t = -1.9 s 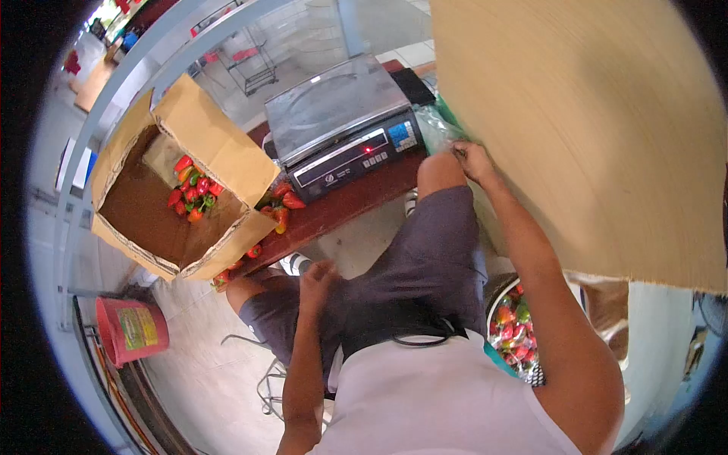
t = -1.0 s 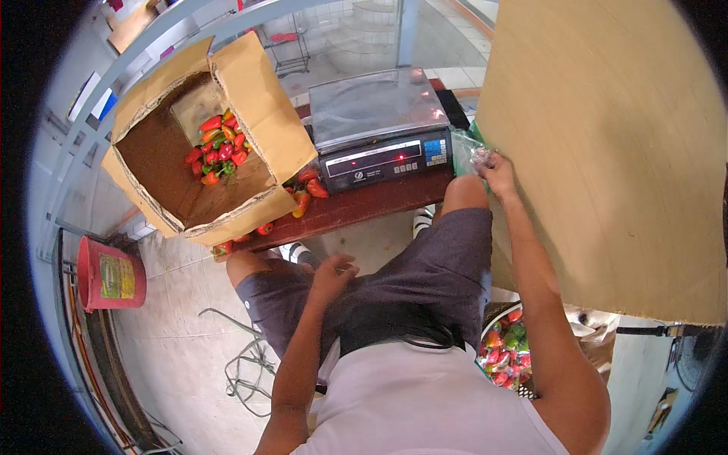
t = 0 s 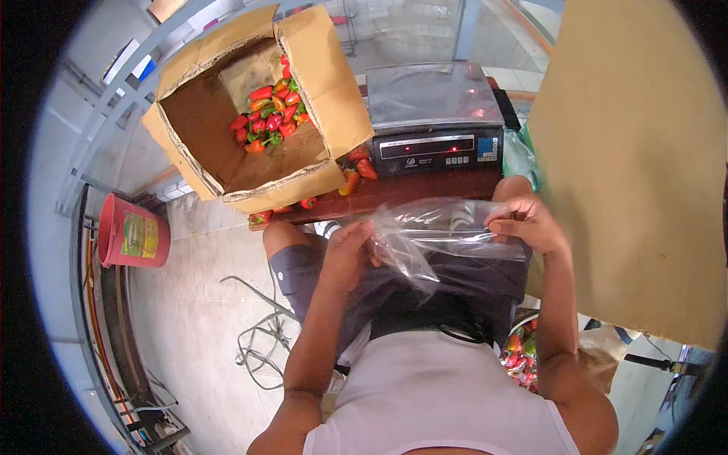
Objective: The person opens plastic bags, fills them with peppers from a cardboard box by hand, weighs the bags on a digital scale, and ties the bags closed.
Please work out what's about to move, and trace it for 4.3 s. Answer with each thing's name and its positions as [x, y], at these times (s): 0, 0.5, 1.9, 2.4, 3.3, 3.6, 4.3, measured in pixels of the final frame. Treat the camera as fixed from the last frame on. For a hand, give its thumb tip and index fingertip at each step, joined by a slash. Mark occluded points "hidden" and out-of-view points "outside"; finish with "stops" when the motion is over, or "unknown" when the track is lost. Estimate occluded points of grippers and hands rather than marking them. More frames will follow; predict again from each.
clear plastic bag: [432, 233] [409, 221] [443, 265] [440, 265] [440, 258] [438, 221] [393, 204]
left hand: [366, 225]/[377, 232] [341, 216]/[326, 195] [421, 263]/[420, 266] [417, 266]/[414, 270] [422, 261]/[425, 262] [421, 259]/[421, 263] [394, 230]/[380, 232]
right hand: [492, 227]/[488, 222] [477, 224]/[477, 221] [440, 244]/[445, 238] [439, 246]/[443, 237] [435, 241]/[440, 231] [433, 240]/[439, 230] [408, 215]/[411, 224]

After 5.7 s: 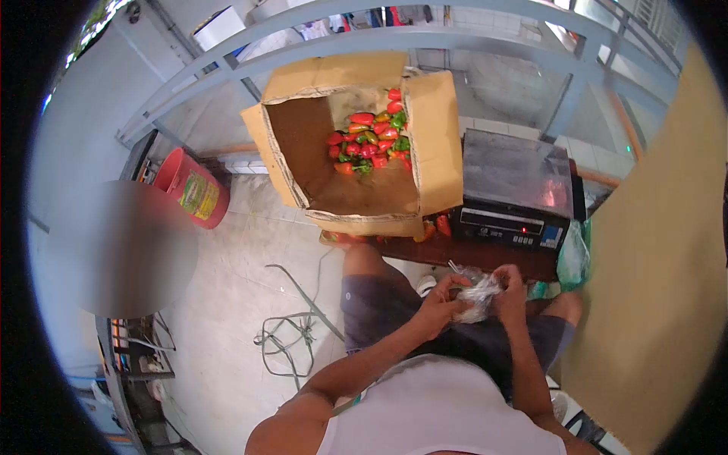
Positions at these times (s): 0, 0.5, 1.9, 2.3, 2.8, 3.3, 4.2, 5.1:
clear plastic bag: [475, 295] [466, 288] [542, 278] [507, 266] [468, 235] [482, 250] [486, 253] [491, 235]
handful of red and green peppers: [347, 163] [347, 163] [366, 168] [356, 187] [444, 279] [482, 250] stops
left hand: [467, 299]/[467, 285] [444, 302]/[451, 287] [374, 185]/[365, 166] [363, 169]/[360, 173] [447, 250]/[464, 270] [475, 243]/[482, 237] [485, 226]/[483, 217] [474, 246]/[485, 235]
right hand: [495, 287]/[498, 268] [485, 294]/[485, 273] [547, 291]/[556, 284] [508, 286]/[521, 262] [473, 278]/[471, 245] [486, 263]/[496, 235] [488, 272]/[500, 246] [499, 239]/[508, 204]

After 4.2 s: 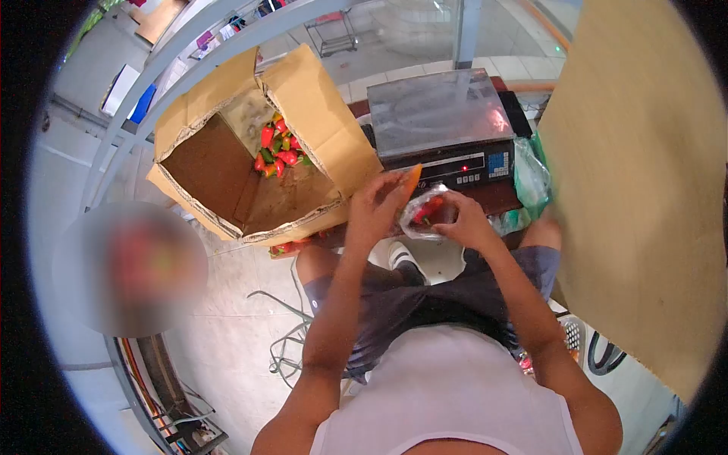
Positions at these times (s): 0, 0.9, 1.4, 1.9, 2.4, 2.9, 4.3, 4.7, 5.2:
clear plastic bag: [425, 213] [418, 195] [407, 212] [416, 197] [417, 215] [412, 193] [409, 100] [414, 100] [441, 164]
handful of red and green peppers: [427, 212] [412, 216] [381, 218] [397, 209] [420, 236] [414, 220] [406, 116] [409, 116] [424, 213]
small red pepper: [271, 169] [271, 169] [267, 165] [269, 177] [414, 205] hidden hidden hidden hidden
left hand: [406, 189]/[402, 179] [402, 215]/[410, 199] [279, 167]/[272, 167] [269, 168]/[271, 169] [411, 218]/[417, 207] [373, 189]/[382, 175] [348, 244]/[348, 238] [350, 243]/[348, 235] [478, 107]/[470, 94]
right hand: [435, 232]/[439, 198] [431, 194]/[427, 153] [417, 230]/[413, 178] [420, 205]/[418, 167] [411, 223]/[406, 175] [426, 162]/[413, 127] [405, 61]/[411, 43] [417, 61]/[413, 36] [494, 85]/outside

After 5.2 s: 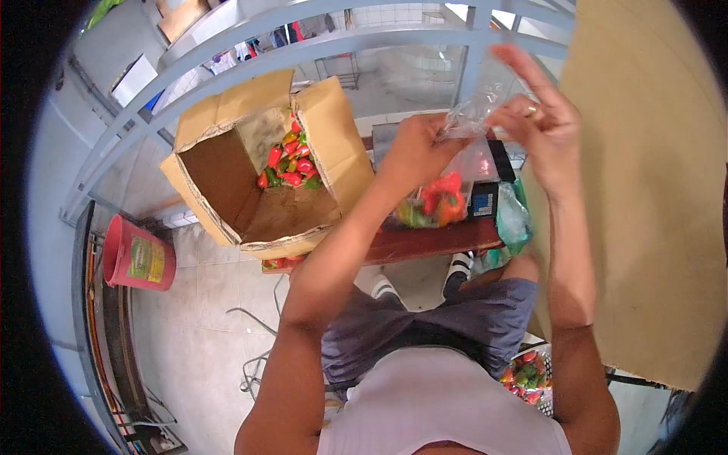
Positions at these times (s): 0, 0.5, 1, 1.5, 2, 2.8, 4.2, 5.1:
clear plastic bag: [441, 182] [434, 260] [409, 273] [422, 276] [435, 259] [410, 262] [386, 207] [404, 251]
handful of red and green peppers: [432, 205] [432, 283] [408, 290] [427, 295] [436, 261] [410, 266] [384, 205] hidden
left hand: [471, 143]/[466, 134] [461, 162]/[441, 157] [451, 135]/[453, 127] [332, 154]/[326, 149] [397, 286]/[395, 275] [400, 270]/[396, 266] [394, 256]/[394, 249] [416, 255]/[410, 250]
right hand: [484, 124]/[498, 48] [410, 261]/[393, 246] [389, 265]/[376, 264] [413, 260]/[420, 278] [442, 266]/[437, 258] [417, 238]/[426, 235] [414, 222]/[416, 215] [419, 252]/[417, 245]

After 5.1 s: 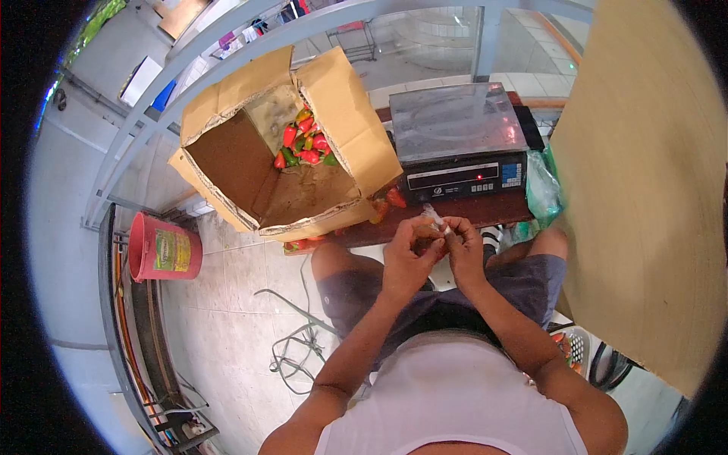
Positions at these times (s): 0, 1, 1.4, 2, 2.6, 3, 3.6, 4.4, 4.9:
clear plastic bag: [428, 231] [442, 239] [460, 253] [560, 367] [553, 356] [553, 356] [553, 356] [553, 356] hidden
handful of red and green peppers: hidden hidden [460, 255] [560, 367] [553, 356] [553, 356] [553, 356] [553, 356] hidden
left hand: [440, 236]/[433, 230] [444, 260]/[439, 244] [459, 257]/[447, 220] [420, 258]/[418, 248] [415, 266]/[415, 259] [417, 268]/[416, 260] [417, 271]/[414, 263] [418, 274]/[415, 265] [421, 276]/[416, 263]
right hand: [443, 230]/[442, 223] [448, 251]/[450, 241] [490, 262]/[500, 225] [568, 372]/[564, 365] [579, 355]/[583, 346] [564, 228]/[559, 219] [536, 201]/[541, 192] [540, 195]/[545, 196] [565, 206]/[565, 205]

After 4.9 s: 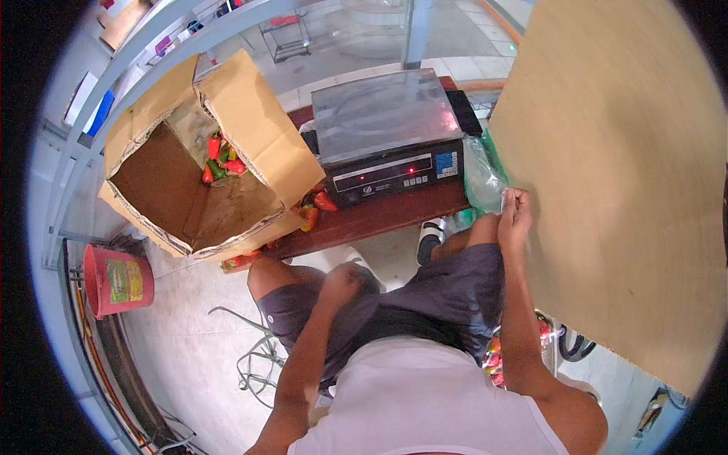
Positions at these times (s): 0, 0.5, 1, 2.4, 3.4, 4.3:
clear plastic bag: [489, 182] [385, 277] [365, 267] [377, 287] [385, 269] [387, 274]
left hand: [361, 280]/[355, 267] [347, 254]/[349, 252] [314, 256]/[325, 263] [345, 273]/[354, 268] [374, 286]/[368, 283] [367, 278]/[357, 277]
right hand: [508, 195]/[507, 193] [418, 278]/[412, 264] [416, 257]/[411, 258] [379, 260]/[390, 262] [387, 263]/[400, 253] [414, 256]/[410, 241]

